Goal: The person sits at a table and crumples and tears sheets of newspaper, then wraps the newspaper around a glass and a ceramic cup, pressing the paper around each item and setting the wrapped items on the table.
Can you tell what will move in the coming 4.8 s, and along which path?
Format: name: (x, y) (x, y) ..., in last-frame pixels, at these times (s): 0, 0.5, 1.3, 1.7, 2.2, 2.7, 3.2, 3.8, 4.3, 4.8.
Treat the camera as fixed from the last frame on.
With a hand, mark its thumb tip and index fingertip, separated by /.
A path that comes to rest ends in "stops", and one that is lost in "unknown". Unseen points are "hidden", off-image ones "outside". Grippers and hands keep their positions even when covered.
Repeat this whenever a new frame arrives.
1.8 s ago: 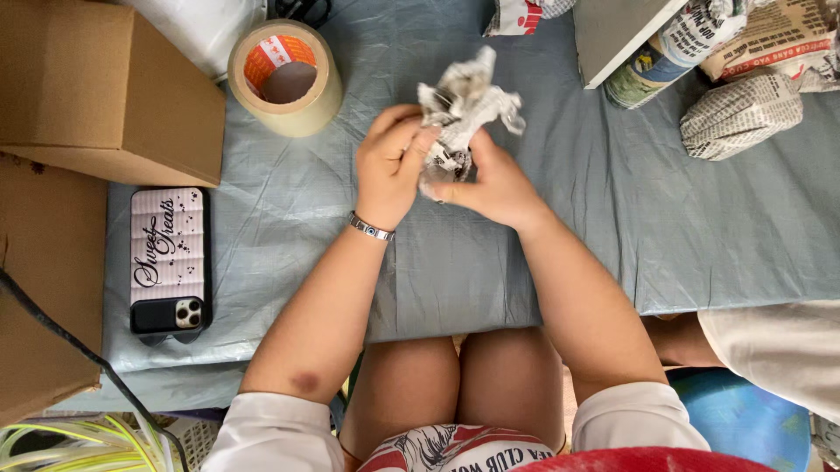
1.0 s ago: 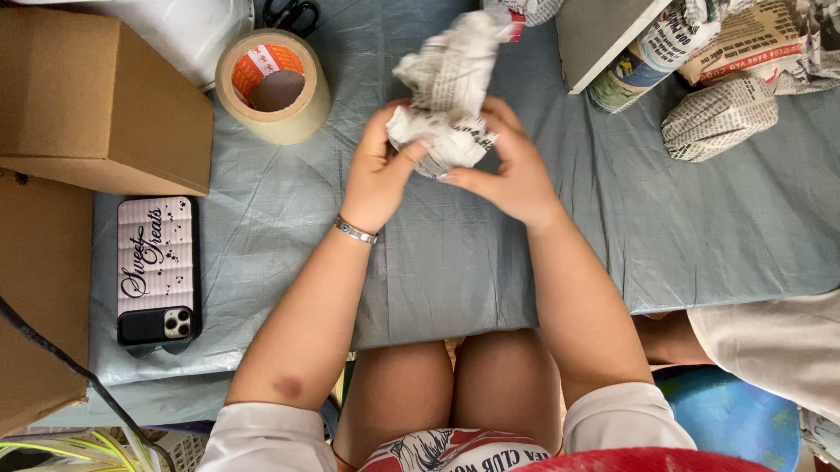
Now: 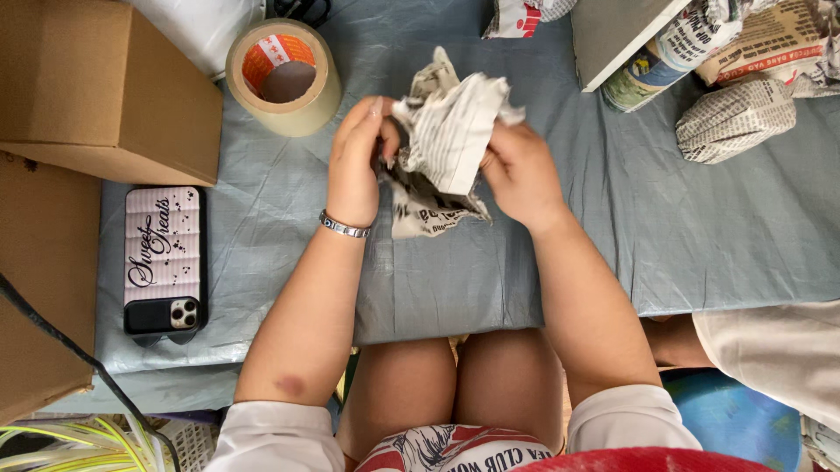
torn newspaper sheet: (444, 144) (463, 152) (428, 139) (413, 105) (436, 153) (455, 95) (517, 76) (579, 111) (498, 149) (501, 156)
brown ceramic cup: hidden (465, 180) (455, 159) (462, 150) (449, 153) (408, 122) (369, 98) (367, 106) (374, 99) (374, 99)
left hand: (378, 107)/(400, 110) (449, 166)/(435, 111) (397, 119)/(380, 89) (399, 120)/(360, 72) (458, 195)/(438, 103) (441, 146)/(390, 84) (407, 116)/(347, 71) (397, 124)/(343, 66) (458, 209)/(477, 133) (449, 204)/(463, 186)
right hand: (474, 149)/(471, 135) (528, 119)/(536, 116) (455, 186)/(491, 113) (460, 187)/(465, 112) (461, 189)/(466, 111) (523, 116)/(529, 95) (636, 98)/(645, 80) (649, 169)/(653, 148) (553, 188)/(536, 189) (569, 174)/(565, 174)

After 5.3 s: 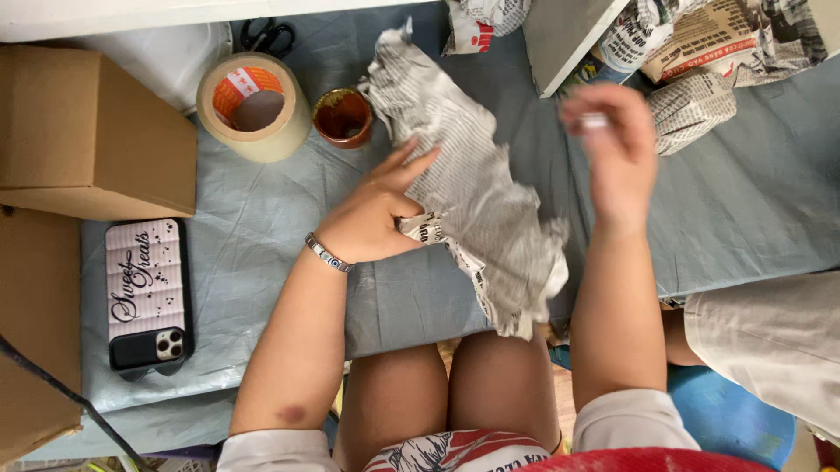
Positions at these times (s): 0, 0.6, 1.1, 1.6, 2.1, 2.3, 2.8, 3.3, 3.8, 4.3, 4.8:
torn newspaper sheet: (466, 184) (470, 214) (454, 255) (452, 257) (454, 261) (457, 257) (455, 264) (457, 263) (437, 241) (450, 240) (457, 258)
left hand: (418, 240)/(409, 231) (381, 141)/(413, 151) (434, 181)/(432, 141) (424, 175)/(402, 118) (427, 168)/(397, 119) (413, 155)/(414, 142) (427, 168)/(413, 125) (428, 167)/(429, 131) (380, 144)/(386, 115) (368, 144)/(361, 91) (387, 151)/(378, 121)
right hand: (589, 123)/(588, 102) (506, 150)/(517, 126) (487, 201)/(474, 171) (472, 195)/(462, 174) (467, 185)/(461, 171) (467, 178)/(465, 170) (467, 188)/(464, 180) (486, 192)/(484, 145) (486, 163)/(482, 157) (516, 135)/(513, 130) (521, 144)/(524, 153)

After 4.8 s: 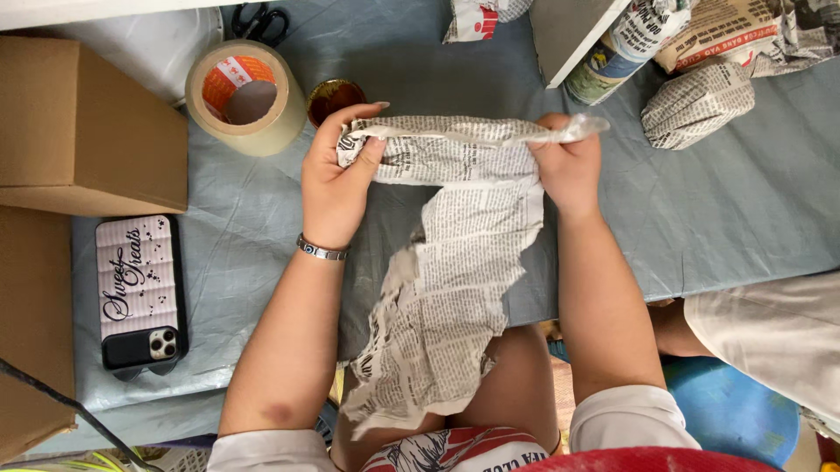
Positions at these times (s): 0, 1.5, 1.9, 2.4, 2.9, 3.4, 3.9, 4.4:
torn newspaper sheet: (457, 256) (447, 266) (456, 254) (451, 275) (473, 300) (470, 223) (483, 216) (456, 211)
left hand: (382, 140)/(373, 108) (403, 153)/(419, 155) (374, 135)/(382, 114) (376, 197)/(353, 179) (373, 375)/(435, 359) (394, 294)/(398, 285) (420, 251)/(424, 231) (381, 247)/(351, 206)
right hand: (528, 134)/(532, 144) (517, 133)/(514, 119) (536, 182)/(538, 155) (511, 336)/(495, 305) (545, 330)/(518, 325) (563, 237)/(565, 232) (567, 217)/(562, 217) (523, 215)/(542, 200)

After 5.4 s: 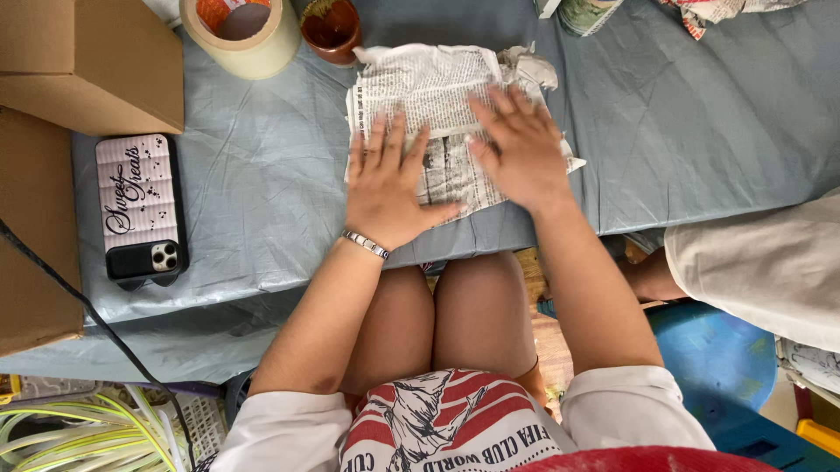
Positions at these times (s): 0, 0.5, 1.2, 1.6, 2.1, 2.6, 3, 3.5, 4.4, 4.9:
torn newspaper sheet: (449, 128) (457, 128) (451, 171) (449, 188) (442, 208) (458, 212) (457, 220) (457, 221) (451, 190) (440, 171)
left hand: (462, 210)/(422, 126) (405, 168)/(403, 91) (422, 269)/(456, 237) (430, 256)/(464, 234) (437, 272)/(453, 243) (416, 162)/(373, 75) (405, 173)/(419, 148) (404, 174)/(421, 148) (419, 249)/(418, 237) (400, 210)/(407, 178)
right hand: (472, 140)/(477, 98) (491, 191)/(532, 154) (539, 221)/(519, 187) (518, 258)/(512, 220) (516, 254)/(511, 230) (486, 144)/(518, 90) (508, 284)/(512, 203) (486, 269)/(468, 250) (504, 247)/(501, 234) (486, 171)/(507, 168)

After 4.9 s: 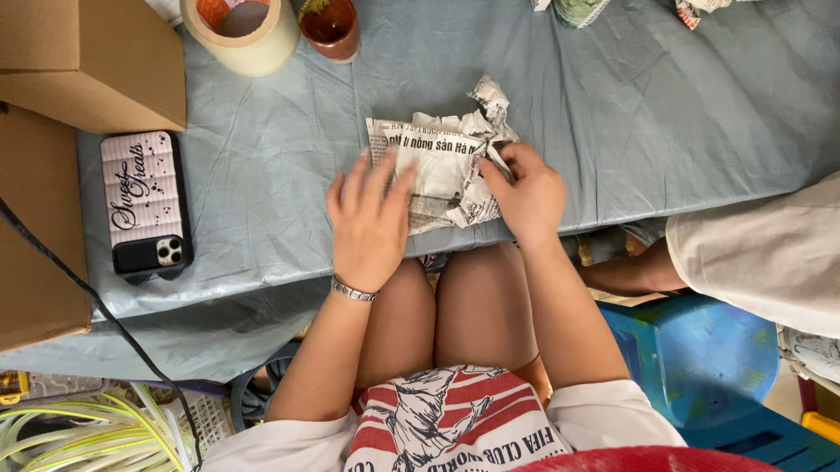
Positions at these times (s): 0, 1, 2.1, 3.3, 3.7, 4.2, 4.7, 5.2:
torn newspaper sheet: (440, 164) (448, 148) (452, 146) (472, 179) (479, 164) (468, 167) (470, 177) (468, 207)
left hand: (401, 202)/(407, 170) (423, 213)/(432, 184) (399, 199)/(410, 176) (423, 219)/(426, 181) (421, 202)/(406, 158) (422, 202)/(399, 155) (423, 238)/(414, 232) (432, 317)/(452, 238)
right hand: (485, 163)/(505, 161) (546, 175)/(546, 166) (520, 206)/(559, 153) (559, 149)/(555, 151) (542, 171)/(558, 142) (509, 147)/(527, 101) (461, 262)/(454, 201) (486, 262)/(474, 245)

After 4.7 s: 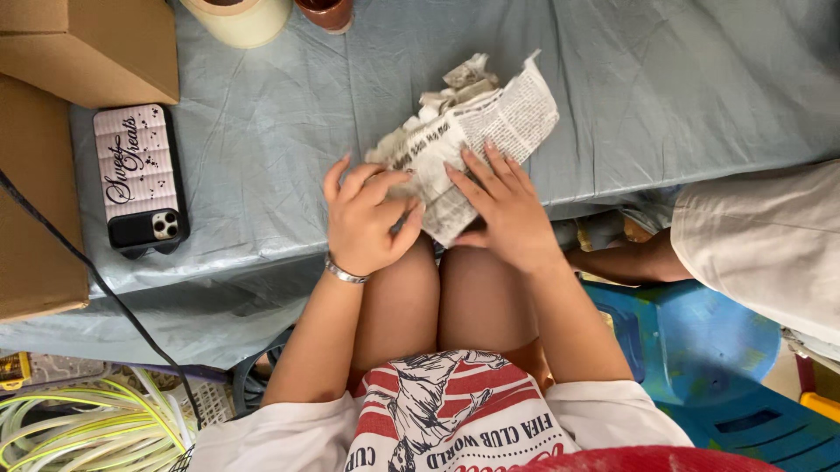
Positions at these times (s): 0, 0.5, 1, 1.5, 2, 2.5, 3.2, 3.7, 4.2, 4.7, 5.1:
torn newspaper sheet: (466, 147) (465, 177) (458, 158) (451, 149) (450, 141) (450, 140) (449, 147) (428, 46) (438, 49) (438, 47) (433, 78)
left hand: (420, 208)/(411, 203) (430, 287)/(449, 207) (438, 264)/(438, 184) (427, 169)/(402, 165) (462, 154)/(456, 108) (448, 153)/(446, 111) (422, 166)/(415, 111) (464, 59)/outside (454, 74)/(452, 30) (455, 69)/(437, 14) (408, 24)/(419, 8)
right hand: (459, 235)/(450, 172) (484, 232)/(472, 216) (508, 162)/(506, 176) (503, 160)/(494, 121) (496, 161)/(484, 113) (462, 169)/(470, 123) (470, 209)/(464, 151) (474, 100)/(459, 51) outside outside (440, 52)/outside

